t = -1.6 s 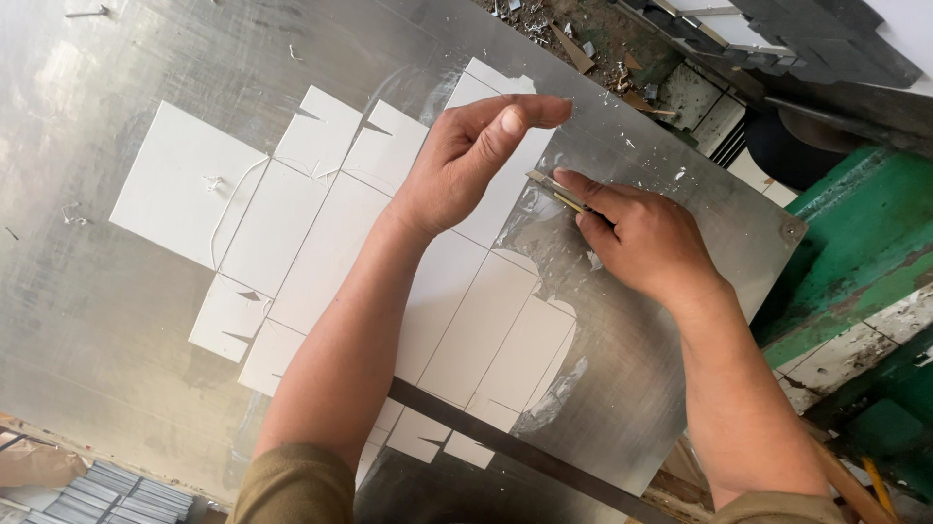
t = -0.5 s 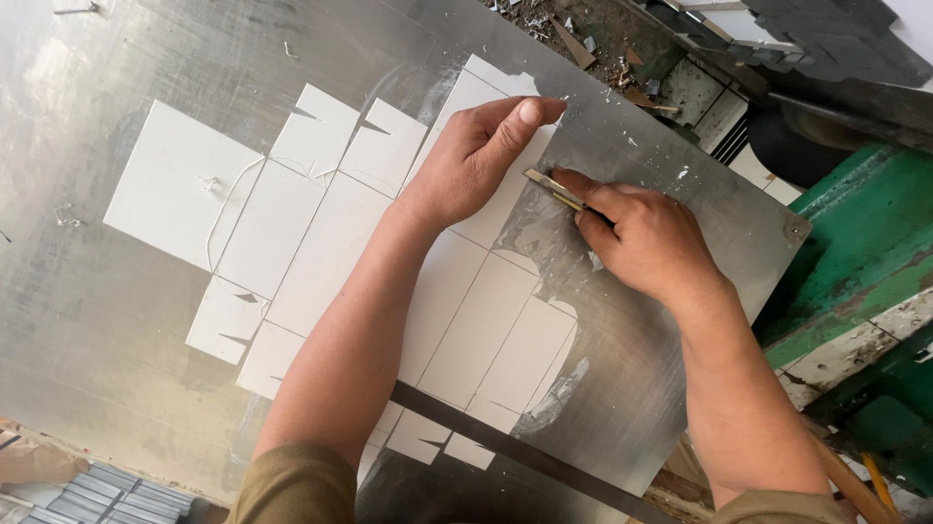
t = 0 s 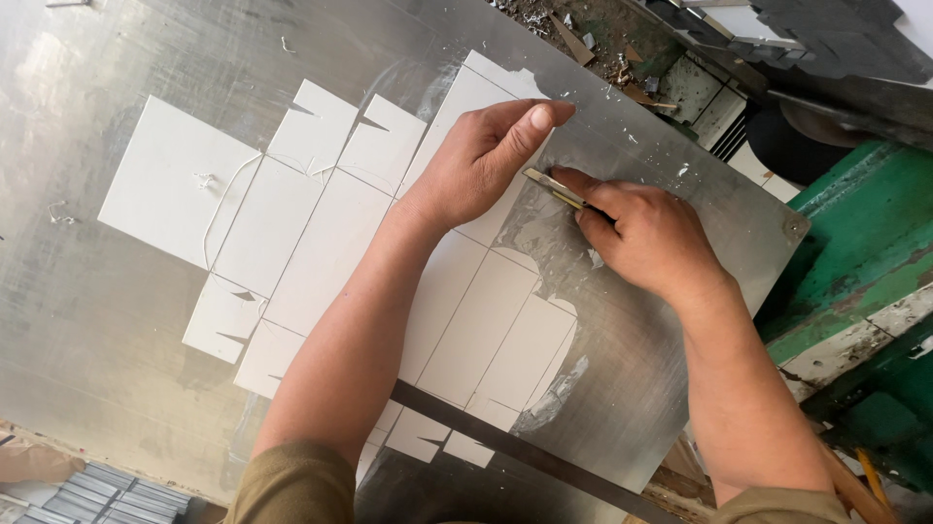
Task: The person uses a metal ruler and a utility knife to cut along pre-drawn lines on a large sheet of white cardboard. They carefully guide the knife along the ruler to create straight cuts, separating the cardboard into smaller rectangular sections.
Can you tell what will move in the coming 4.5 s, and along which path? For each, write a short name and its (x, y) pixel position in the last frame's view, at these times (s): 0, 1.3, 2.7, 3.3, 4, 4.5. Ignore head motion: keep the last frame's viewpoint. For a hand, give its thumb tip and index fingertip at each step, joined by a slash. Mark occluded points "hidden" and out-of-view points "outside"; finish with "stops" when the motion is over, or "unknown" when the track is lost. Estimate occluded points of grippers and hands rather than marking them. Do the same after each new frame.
yellow utility knife: (566, 194) (606, 245) (563, 191) stops
left hand: (547, 111)/(571, 113) (579, 218)/(568, 212) (576, 377)/(588, 305) stops
right hand: (589, 213)/(553, 165) (600, 263)/(587, 218) (577, 204)/(546, 168) stops

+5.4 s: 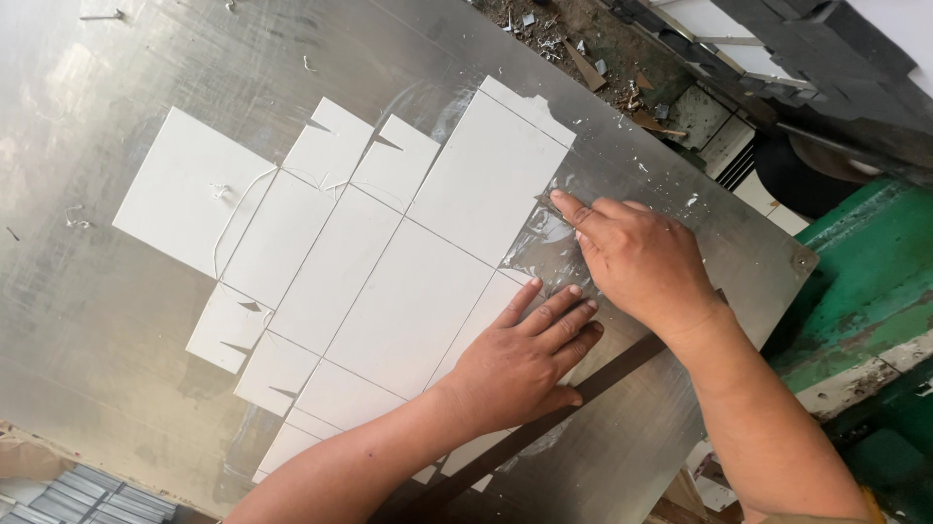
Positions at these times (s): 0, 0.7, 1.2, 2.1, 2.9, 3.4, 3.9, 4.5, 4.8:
yellow utility knife: (566, 217) (571, 226) (575, 233) (561, 230) stops
right hand: (591, 235)/(556, 194) (599, 230)/(567, 192) (578, 246)/(551, 205) (571, 243)/(536, 208) stops

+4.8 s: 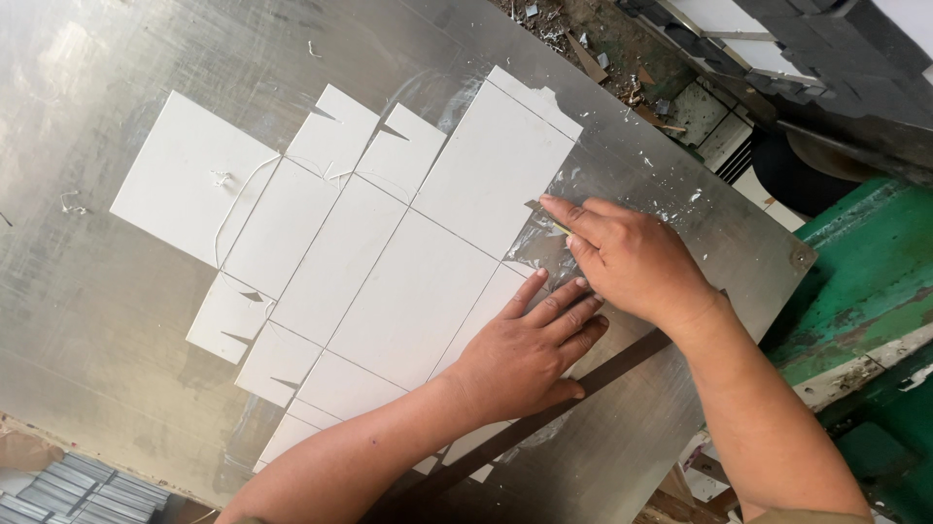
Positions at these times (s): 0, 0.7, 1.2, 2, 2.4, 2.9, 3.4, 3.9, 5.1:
yellow utility knife: (561, 227) (617, 253) (653, 271) (695, 373) (686, 319) (503, 175) stops
left hand: (577, 397)/(601, 327) (578, 397)/(601, 329) (582, 399)/(603, 327) (581, 396)/(597, 329) (569, 426)/(613, 351) (564, 419)/(607, 350) stops
right hand: (574, 239)/(537, 202) (584, 246)/(539, 204) (648, 291)/(643, 245) (681, 387)/(696, 373) (684, 336)/(678, 303) (514, 188)/(483, 157) stops

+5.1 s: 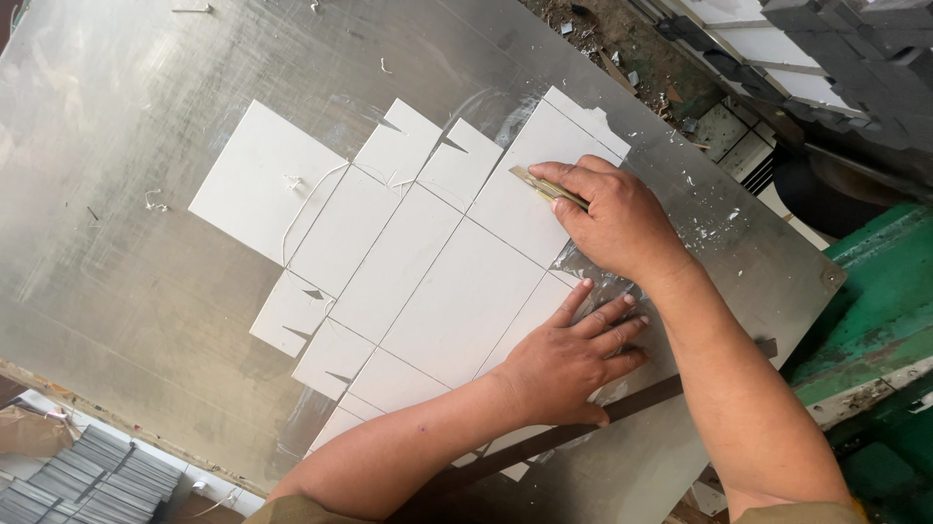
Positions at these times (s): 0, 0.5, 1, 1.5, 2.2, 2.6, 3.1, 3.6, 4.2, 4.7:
yellow utility knife: (551, 189) (543, 189) (529, 181) (520, 175) (683, 260) (714, 369) (722, 469) (718, 481) (711, 431) (708, 357)
long dark metal ruler: (571, 429) (571, 429) (571, 429) (571, 429) (571, 429) (556, 426) (555, 406) (553, 417) (563, 331) (564, 224)
left hand: (598, 422)/(643, 358) (597, 421)/(643, 355) (597, 419)/(645, 353) (596, 420)/(644, 354) (604, 426)/(648, 356) (606, 426)/(646, 361) (543, 409)/(547, 365) (424, 140)/(425, 99) (510, 333)/(511, 287) (533, 225)/(472, 162)
right hand: (560, 200)/(532, 170) (560, 205)/(523, 172) (558, 201)/(523, 174) (560, 198)/(523, 174) (670, 279)/(668, 215) (701, 386)/(704, 362) (702, 491)/(712, 471) (695, 491)/(704, 468) (678, 442)/(695, 416) (676, 360)/(701, 340)

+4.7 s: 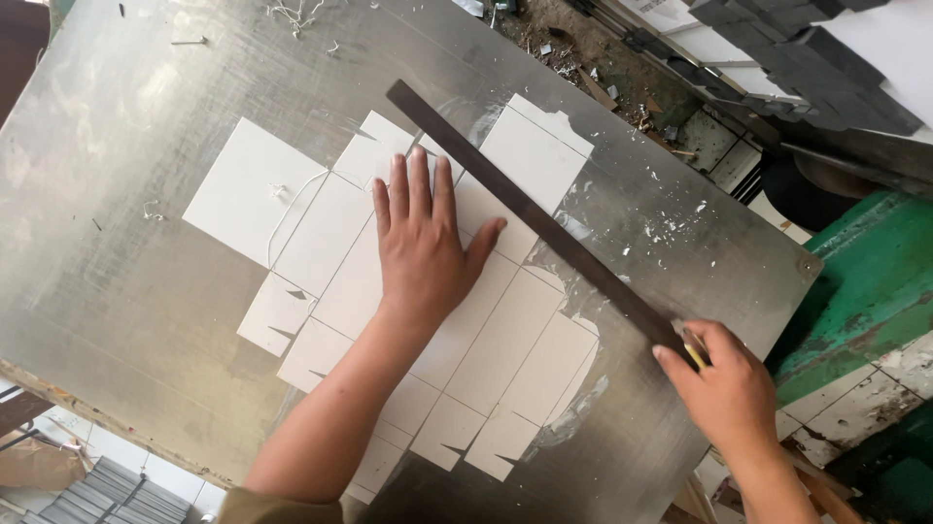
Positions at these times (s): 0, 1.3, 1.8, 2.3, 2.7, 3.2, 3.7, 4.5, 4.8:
yellow utility knife: (692, 349) (736, 338) stops
left hand: (502, 218)/(441, 161) (517, 189)/(439, 141) (518, 191)/(440, 142) (520, 192)/(443, 146) (520, 194)/(443, 149) (516, 196)/(445, 157) (517, 194)/(444, 154) (517, 195)/(459, 143) (516, 196)/(460, 151)
right hand: (660, 354)/(685, 334) (705, 337)/(724, 318) stops

